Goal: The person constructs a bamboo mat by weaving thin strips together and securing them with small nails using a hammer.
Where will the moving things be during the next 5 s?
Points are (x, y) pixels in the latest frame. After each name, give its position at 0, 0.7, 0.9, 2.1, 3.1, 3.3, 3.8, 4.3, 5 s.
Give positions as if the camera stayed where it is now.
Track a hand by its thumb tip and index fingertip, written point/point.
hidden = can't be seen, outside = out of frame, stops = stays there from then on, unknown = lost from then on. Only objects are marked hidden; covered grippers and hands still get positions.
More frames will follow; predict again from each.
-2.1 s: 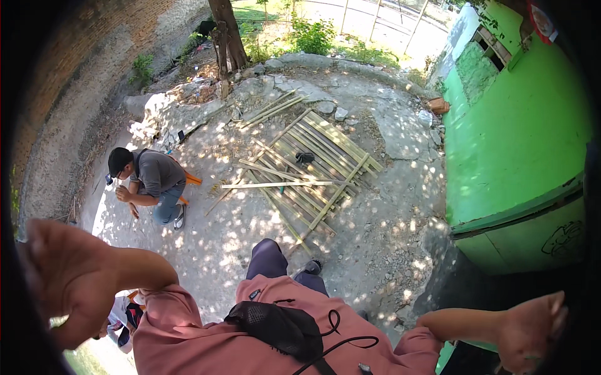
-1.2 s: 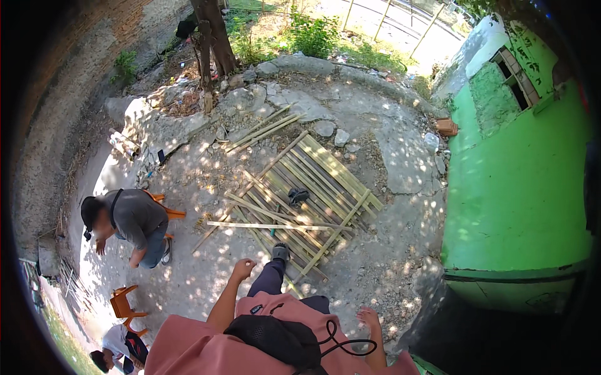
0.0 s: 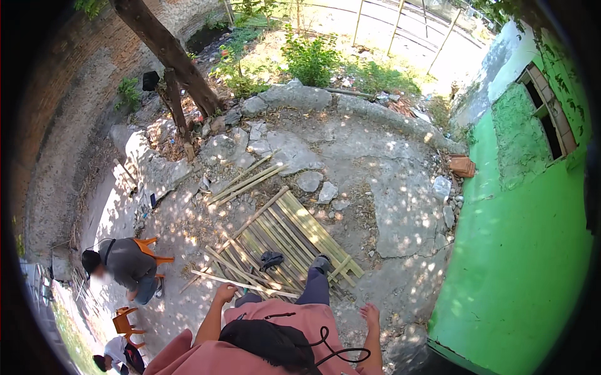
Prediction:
flat grey stone: (328, 192) (328, 192) (328, 192) (328, 192) (322, 196) (328, 198) (339, 208) (359, 271) (350, 343)
left hand: (231, 288)/(230, 288) (227, 274)/(222, 272) (225, 251)/(223, 248) (269, 158)/(278, 179) (271, 188)/(277, 196) (271, 184)/(277, 192) (264, 150)/(281, 159) (256, 212)/(279, 220) outside
right hand: (359, 305)/(358, 302) (357, 268)/(355, 266) (358, 263)/(357, 261) (319, 219)/(331, 219) (317, 197)/(334, 191) (324, 195)/(341, 192) (332, 209)/(349, 195) (351, 267)/(373, 252) outside/(346, 372)

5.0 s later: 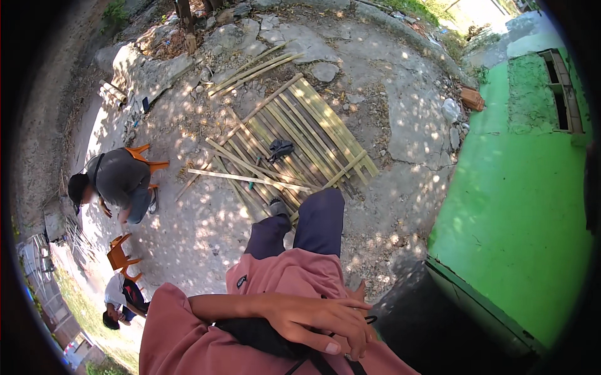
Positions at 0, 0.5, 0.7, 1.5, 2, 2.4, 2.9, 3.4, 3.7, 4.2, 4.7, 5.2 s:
flat grey stone: (378, 234) (363, 292) (367, 288) (352, 304) (336, 295) (314, 252) (304, 232) (309, 234) (309, 232) (308, 232) (311, 233) (307, 236)
left hand: (337, 351)/(353, 355) (372, 350)/(377, 355) (375, 353)/(379, 356) outside (276, 370)/(289, 374) (277, 320)/(285, 320) (285, 274)/(289, 272) (261, 279)/(260, 273) (253, 242)/(248, 233) (266, 241)/(262, 235) (267, 242)/(265, 235) (263, 245)/(262, 238)
right hand: (342, 288)/(367, 279) (356, 287)/(379, 274) (358, 283)/(379, 268) (349, 295)/(368, 278) (339, 291)/(357, 272) (321, 258)/(324, 236) (313, 237)/(310, 219) (314, 239)/(322, 223) (313, 236)/(322, 222) (316, 237)/(325, 223) (316, 238)/(325, 225) (313, 242)/(321, 228)

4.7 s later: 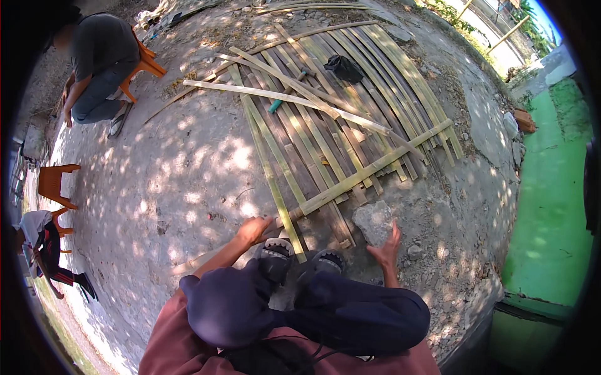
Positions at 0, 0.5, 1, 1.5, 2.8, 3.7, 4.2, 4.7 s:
flat grey stone: (374, 222) (364, 228) (357, 220) (360, 215) (356, 190) stops
left hand: (265, 237)/(265, 221) (257, 238)/(259, 222) (252, 237)/(254, 222) (254, 236)/(255, 222) (259, 237)/(258, 224) (254, 241)/(252, 226) (258, 240)/(254, 228) (263, 238)/(260, 226)
right hand: (367, 246)/(393, 220) (359, 253)/(383, 226) (353, 244)/(373, 215) (356, 233)/(372, 209) (337, 203)/(360, 185) (343, 210)/(371, 195) (342, 204)/(371, 186) (355, 234)/(365, 221)

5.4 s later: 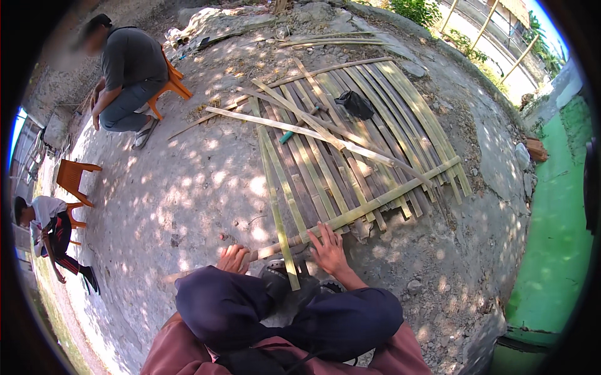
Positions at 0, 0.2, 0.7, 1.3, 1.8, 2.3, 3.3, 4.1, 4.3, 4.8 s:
black plastic bag: (356, 105) (356, 105) (356, 105) (356, 105) (356, 105) (350, 102) (361, 204) (349, 204) (348, 203) (349, 217)
left hand: (245, 265)/(248, 252) (233, 272)/(238, 265) (223, 253)/(223, 250) (208, 180)/(206, 171) (300, 175)/(301, 163) (307, 126)/(313, 120) (356, 192)/(361, 184) (334, 195)/(347, 193) (322, 203)/(346, 193) (316, 210)/(345, 196)
right hand: (313, 250)/(308, 230) (319, 247)/(306, 230) (309, 251)/(306, 228) (321, 237)/(318, 221) (370, 139)/(370, 125) (355, 104)/(361, 106) (396, 192)/(396, 177) (372, 210)/(384, 198) (345, 211)/(349, 209) (343, 199)/(348, 193)

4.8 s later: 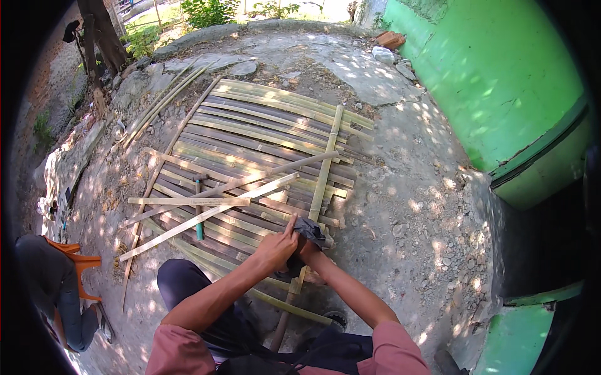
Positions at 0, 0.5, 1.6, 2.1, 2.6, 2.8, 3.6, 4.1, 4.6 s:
black plastic bag: (302, 244) (295, 243) (297, 241) (280, 246) (284, 246) (281, 249) (278, 247) (283, 248) (290, 239)
small nail: hidden hidden hidden hidden (308, 208) (308, 211) (306, 206) (312, 193) (358, 175)
left hand: (277, 266)/(285, 236) (274, 263)/(279, 234) (270, 268)/(281, 232) (289, 236)/(285, 224) (300, 214)/(301, 215) (301, 216)/(305, 221) (296, 211)/(303, 217) (302, 221)/(302, 218) (279, 238)/(285, 226)
right hand: (284, 234)/(281, 225) (283, 232)/(279, 223) (295, 232)/(287, 223) (301, 225)/(294, 216) (305, 199)/(311, 192) (309, 202)/(316, 193) (311, 201)/(319, 192) (322, 184)/(320, 186) (362, 167)/(354, 166)

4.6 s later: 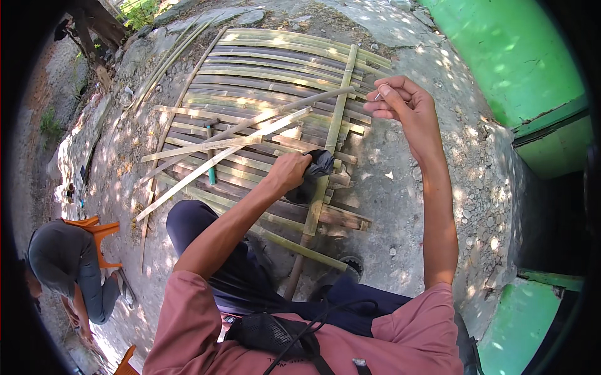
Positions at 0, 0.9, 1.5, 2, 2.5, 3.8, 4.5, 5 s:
black plastic bag: (310, 174) (292, 137) (273, 128) stops
hammer with teal grip: (210, 152) (210, 152) (210, 152) (210, 152) (210, 152) (210, 151) (242, 157) (336, 206)
small nail: (378, 95) (361, 185) (324, 169) (330, 171) (326, 175) (333, 173) (327, 173) (323, 174)
left hand: (299, 174)/(304, 160) (283, 134)/(289, 124) (318, 190)/(312, 179) (326, 203)/(318, 188) (324, 188)/(318, 177) (335, 178)/(332, 176) (337, 177)/(336, 170) (330, 177)/(327, 174)
right hand: (383, 85)/(374, 86) (357, 184)/(356, 184) (328, 168)/(328, 165) (331, 171)/(331, 169) (330, 172)/(329, 171) (213, 179)/(225, 166) (262, 155)/(274, 147) (358, 234)/(346, 231)

